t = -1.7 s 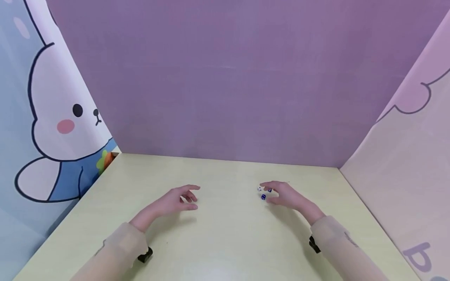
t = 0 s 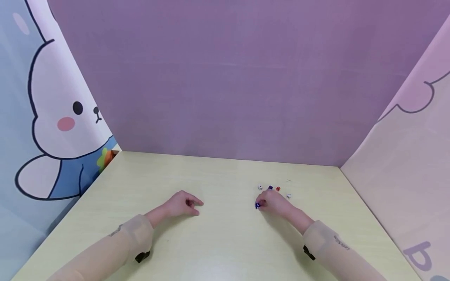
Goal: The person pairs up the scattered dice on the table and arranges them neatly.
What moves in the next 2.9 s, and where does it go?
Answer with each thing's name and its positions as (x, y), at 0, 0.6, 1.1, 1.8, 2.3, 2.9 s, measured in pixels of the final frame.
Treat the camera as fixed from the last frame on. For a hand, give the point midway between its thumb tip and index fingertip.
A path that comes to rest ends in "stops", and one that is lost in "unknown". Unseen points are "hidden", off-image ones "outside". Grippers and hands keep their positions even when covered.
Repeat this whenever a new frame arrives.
blue die: (257, 205) (243, 212) (231, 213) (220, 210) (216, 207) (216, 207)
left hand: (199, 210) (201, 211) (204, 210) (212, 211) stops
right hand: (257, 207) (242, 213) (230, 216) (218, 214) (215, 211) (226, 212)

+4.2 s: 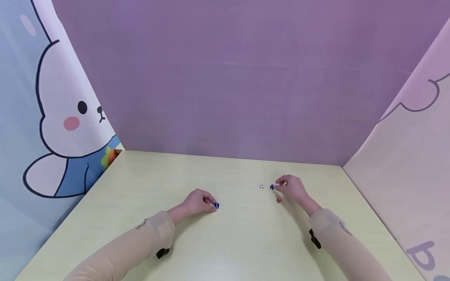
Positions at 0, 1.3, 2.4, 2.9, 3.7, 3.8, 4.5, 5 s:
blue die: (272, 187) (267, 189) (254, 204) (243, 206) (227, 204) (225, 203) stops
right hand: (274, 186) (268, 190) (254, 206) (243, 207) (227, 205) (225, 205) (224, 205) (251, 199)

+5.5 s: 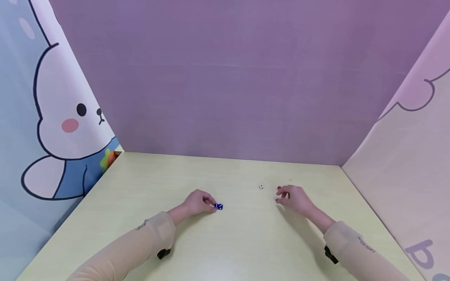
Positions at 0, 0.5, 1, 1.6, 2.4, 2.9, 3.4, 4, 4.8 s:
red die: (277, 201) (278, 201) (273, 201) (264, 206) (249, 215) (238, 219) (227, 220) (217, 215) (217, 213)
right hand: (277, 198) (280, 200) (274, 202) (264, 207) (250, 217) (238, 221) (226, 222) (218, 217) (230, 211)

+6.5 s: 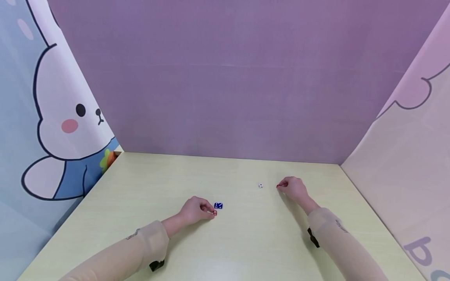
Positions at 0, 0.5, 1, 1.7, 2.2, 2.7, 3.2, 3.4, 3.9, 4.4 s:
red die: (278, 187) (273, 188) (268, 195) (261, 204) (255, 210) (245, 213) (233, 215) (229, 214) (221, 214) (220, 213)
right hand: (278, 188) (273, 190) (269, 196) (261, 206) (256, 212) (245, 216) (233, 218) (229, 217) (221, 216) (221, 215)

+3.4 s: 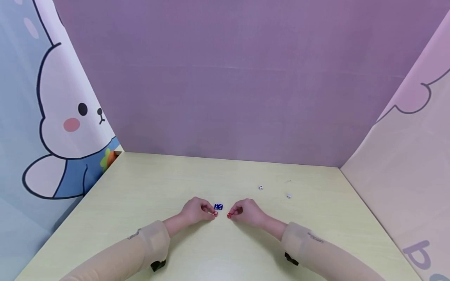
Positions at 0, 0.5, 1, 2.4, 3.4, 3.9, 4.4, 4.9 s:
red die: (229, 215) (222, 215) stops
white die: (260, 187) (260, 187) (260, 187) (260, 187) (261, 187) (259, 189) (258, 195) (256, 203)
right hand: (229, 218) (222, 217) (221, 216) (262, 198) (261, 189) (260, 191) (258, 198) (256, 205)

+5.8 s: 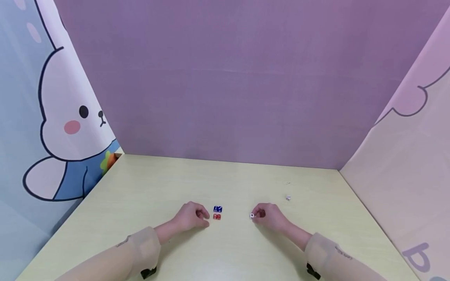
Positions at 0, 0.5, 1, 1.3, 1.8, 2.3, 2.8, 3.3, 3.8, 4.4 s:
white die: (252, 215) (241, 225) (229, 228) (221, 227) (215, 225) stops
right hand: (252, 219) (241, 228) (228, 231) (220, 231) (216, 229) (215, 228) (231, 226) (256, 219) (282, 201) (288, 199)

